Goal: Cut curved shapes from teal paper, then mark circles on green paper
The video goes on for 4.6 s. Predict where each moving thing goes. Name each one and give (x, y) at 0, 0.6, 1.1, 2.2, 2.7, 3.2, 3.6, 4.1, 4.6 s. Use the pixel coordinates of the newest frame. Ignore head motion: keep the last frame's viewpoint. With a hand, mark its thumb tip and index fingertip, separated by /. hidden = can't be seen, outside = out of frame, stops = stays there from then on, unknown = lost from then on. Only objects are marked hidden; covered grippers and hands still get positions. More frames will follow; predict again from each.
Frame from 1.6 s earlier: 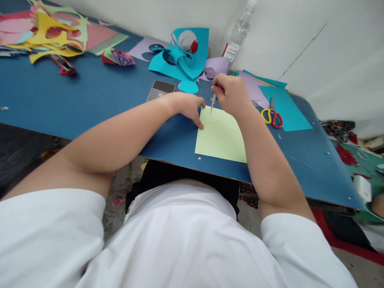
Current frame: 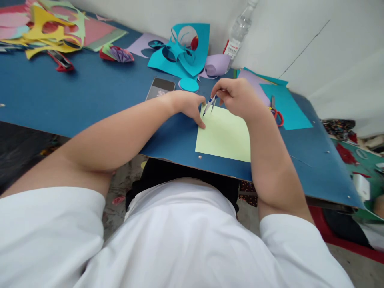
blue and white drawing compass: (212, 102) (221, 100) (221, 108) (211, 101) (219, 108) (222, 100) (214, 99) (211, 103) (212, 104)
right hand: (221, 94)/(210, 98) (226, 90)/(226, 93) (218, 96)/(223, 103) (210, 86)/(214, 102) (220, 97)/(226, 106) (223, 91)/(218, 93) (215, 91)/(207, 92) (219, 102)/(207, 107) (224, 106)/(213, 108)

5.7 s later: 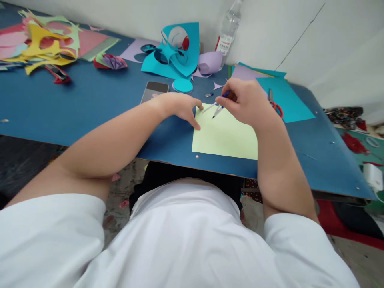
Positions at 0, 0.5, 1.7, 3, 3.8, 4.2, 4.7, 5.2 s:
right hand: (210, 101)/(220, 99) (203, 98)/(218, 98) (208, 98)/(224, 105) (205, 111)/(217, 109) (203, 112)/(215, 109) stops

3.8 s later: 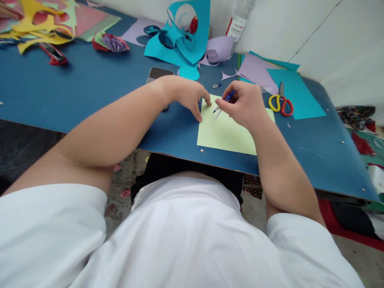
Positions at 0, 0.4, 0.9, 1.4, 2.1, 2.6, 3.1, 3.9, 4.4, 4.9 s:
blue and white drawing compass: (223, 104) (223, 104) (223, 104) (223, 104) (221, 105) (215, 106) stops
left hand: (201, 123)/(210, 103) (202, 124)/(210, 104) (201, 123)/(210, 104) (202, 124)/(210, 104) (201, 123)/(209, 104) (200, 119)/(206, 105) (205, 119)/(207, 105) (201, 117)/(204, 107) (203, 118)/(207, 105) (212, 120)/(209, 105)
right hand: (209, 103)/(223, 101) (208, 103)/(222, 101) (208, 102)/(219, 100) (207, 102)/(220, 100) (207, 104)/(219, 101) (204, 114)/(214, 105) (205, 113)/(210, 103) (204, 112)/(206, 108) (204, 110)/(210, 107) (203, 103)/(210, 107)

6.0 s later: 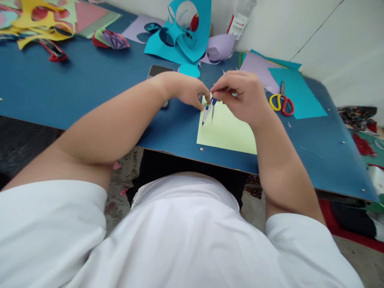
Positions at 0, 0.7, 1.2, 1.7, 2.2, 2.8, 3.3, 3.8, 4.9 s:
blue and white drawing compass: (212, 105) (227, 106) (224, 118) (213, 109) (211, 116) (230, 113) (212, 107) (212, 114) (219, 102)
left hand: (211, 116)/(209, 105) (206, 111)/(209, 106) (207, 110)/(210, 104) (205, 110)/(207, 105) (206, 110)/(207, 105) (207, 111)/(210, 104) (204, 104)/(208, 102) stops
right hand: (207, 93)/(206, 98) (234, 100)/(245, 104) (227, 106)/(230, 116) (212, 92)/(217, 104) (212, 104)/(220, 116) (231, 100)/(238, 108) (215, 99)/(203, 101) (225, 110)/(211, 119) (230, 96)/(220, 99)

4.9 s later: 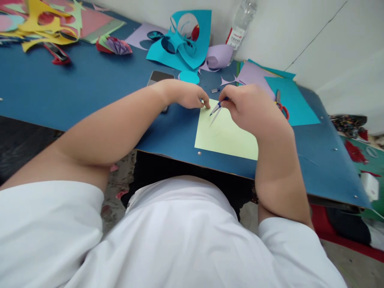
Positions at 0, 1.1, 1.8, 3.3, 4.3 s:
blue and white drawing compass: (217, 108) (211, 113) (213, 110) (236, 96) (235, 95)
right hand: (227, 102)/(218, 105) (208, 103)/(219, 110) (206, 108)/(215, 112) (228, 84)/(233, 91) (224, 89)/(238, 92)

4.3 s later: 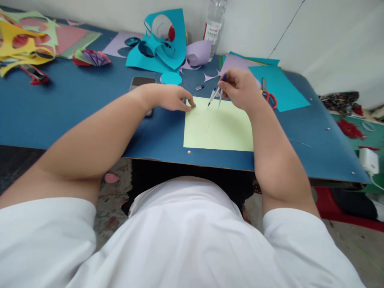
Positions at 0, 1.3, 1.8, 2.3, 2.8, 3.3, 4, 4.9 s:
blue and white drawing compass: (218, 90) (225, 90) (225, 90) (225, 91) (224, 91) (225, 91) (223, 94) (225, 95)
right hand: (206, 85)/(221, 87) (215, 78)/(225, 88) unknown

